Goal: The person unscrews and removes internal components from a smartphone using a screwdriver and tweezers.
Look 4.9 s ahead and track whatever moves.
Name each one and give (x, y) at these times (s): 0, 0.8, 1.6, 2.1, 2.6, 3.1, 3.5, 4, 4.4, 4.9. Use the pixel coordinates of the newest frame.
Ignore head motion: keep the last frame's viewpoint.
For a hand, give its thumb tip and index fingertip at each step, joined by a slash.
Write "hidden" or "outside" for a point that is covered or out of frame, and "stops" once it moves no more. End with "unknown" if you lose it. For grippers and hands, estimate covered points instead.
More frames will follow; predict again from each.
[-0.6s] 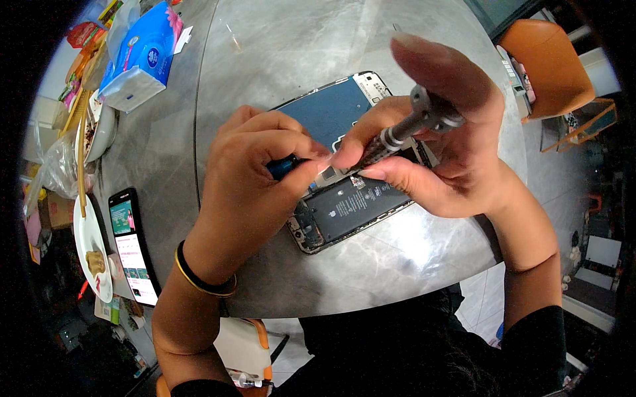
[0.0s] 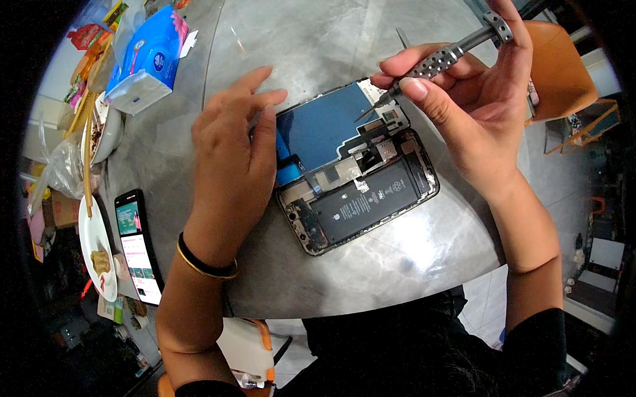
gray metal precision screwdriver: (437, 63) (370, 47) (367, 49) (389, 48) (397, 61) (421, 79) (422, 78) (424, 77) (424, 77) (430, 74)
left hand: (266, 107)/(274, 84) (274, 110)/(293, 92) (278, 111)/(297, 91) (300, 120)/(283, 86) (298, 123)/(281, 103) (299, 131)/(283, 113) (299, 131)/(284, 115) (297, 133)/(285, 116) (303, 129)/(293, 116) (301, 135)/(289, 118)
right hand: (415, 80)/outside (361, 64)/(386, 9) (359, 64)/(382, 7) (391, 56)/outside (403, 70)/(463, 2) (419, 91)/(506, 16) (422, 89)/(510, 15) (426, 87)/(512, 10) (427, 88)/(510, 14) (437, 91)/(528, 15)

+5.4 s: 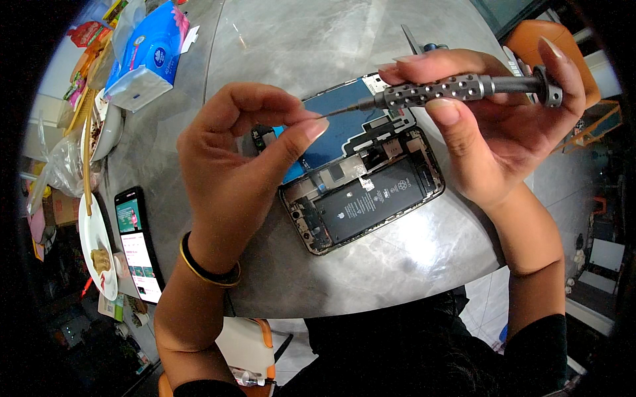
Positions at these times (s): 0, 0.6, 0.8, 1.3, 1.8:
gray metal precision screwdriver: (444, 91) (458, 113) (457, 115) (456, 111) (465, 108)
left hand: (315, 128)/(291, 103) (308, 136)/(298, 122) (308, 136)/(303, 123) (308, 133)/(301, 124) (312, 144)/(304, 126)
right hand: (434, 112)/(529, 27) (447, 130)/(550, 52) (442, 134)/(551, 61) (443, 130)/(546, 50) (458, 124)/(572, 69)

